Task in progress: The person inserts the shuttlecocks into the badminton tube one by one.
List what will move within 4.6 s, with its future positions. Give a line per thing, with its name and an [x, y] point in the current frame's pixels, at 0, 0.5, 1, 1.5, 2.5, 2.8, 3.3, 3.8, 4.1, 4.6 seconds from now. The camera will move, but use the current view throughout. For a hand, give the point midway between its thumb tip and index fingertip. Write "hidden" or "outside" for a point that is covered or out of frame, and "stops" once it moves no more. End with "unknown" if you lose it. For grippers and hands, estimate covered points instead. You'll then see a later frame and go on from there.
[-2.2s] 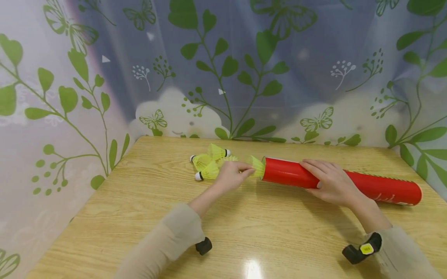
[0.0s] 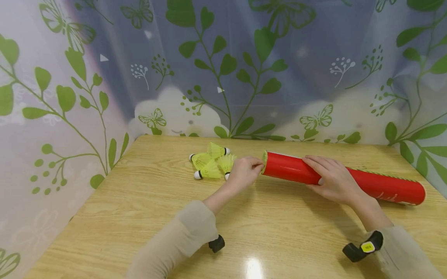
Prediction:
yellow shuttlecock: [226, 165] [226, 165] [226, 165] [226, 165] [226, 165] [226, 165] [230, 164] [233, 166] [234, 167] [244, 164]
left hand: [263, 164] [264, 166] [265, 167] [264, 168] [230, 162] [225, 157] [226, 154] [228, 157] [230, 158] [236, 158]

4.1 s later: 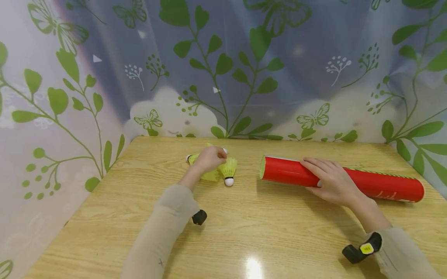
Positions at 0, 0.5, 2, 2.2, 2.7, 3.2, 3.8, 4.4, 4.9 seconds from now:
yellow shuttlecock: [228, 170] [238, 167] [257, 161] [258, 161] [257, 163] [257, 163] [259, 163] [260, 163] hidden
left hand: [227, 159] [233, 158] [248, 161] [247, 163] [251, 165] [253, 165] [257, 167] stops

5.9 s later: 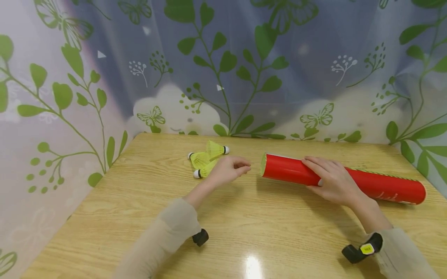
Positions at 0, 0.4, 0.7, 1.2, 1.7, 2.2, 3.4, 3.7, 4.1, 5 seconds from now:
yellow shuttlecock: [198, 159] [198, 159] [199, 159] [200, 159] [199, 158] [193, 160] [204, 155] [216, 157] [232, 163] [253, 169]
left hand: [249, 166] [229, 159] [211, 155] [198, 154] [197, 157] [185, 157] [197, 147] [209, 148] [224, 153] [247, 159]

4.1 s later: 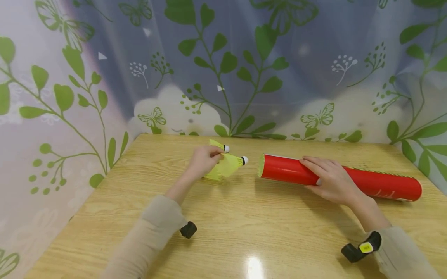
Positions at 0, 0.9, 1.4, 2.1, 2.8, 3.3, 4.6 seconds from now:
yellow shuttlecock: [233, 164] [253, 169] [256, 170] [259, 170] [261, 169] [263, 167] hidden
left hand: [225, 154] [247, 159] [252, 160] [255, 161] [258, 163] [260, 163] [265, 163]

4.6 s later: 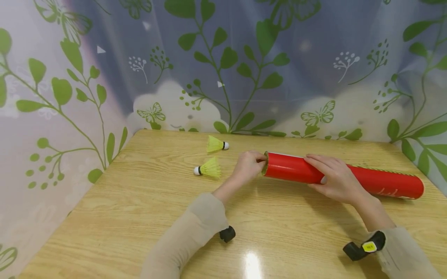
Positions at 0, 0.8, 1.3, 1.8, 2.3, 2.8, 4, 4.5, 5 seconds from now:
yellow shuttlecock: [207, 168] [207, 168] [207, 168] [207, 168] [207, 168] [215, 168] [214, 173] [223, 173] [234, 169]
left hand: [265, 160] [263, 158] [254, 157] [238, 158] [220, 158] [217, 162] [216, 161] [220, 159] [226, 157]

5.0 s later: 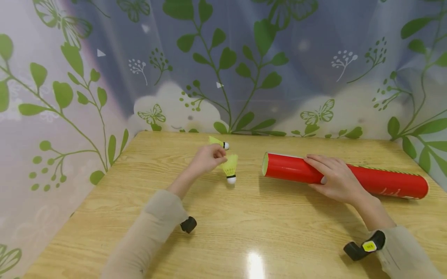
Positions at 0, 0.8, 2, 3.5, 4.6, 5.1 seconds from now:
yellow shuttlecock: [230, 168] [251, 164] [259, 161] [264, 158] stops
left hand: [226, 157] [244, 160] [253, 166] [262, 164] [267, 162] [266, 165]

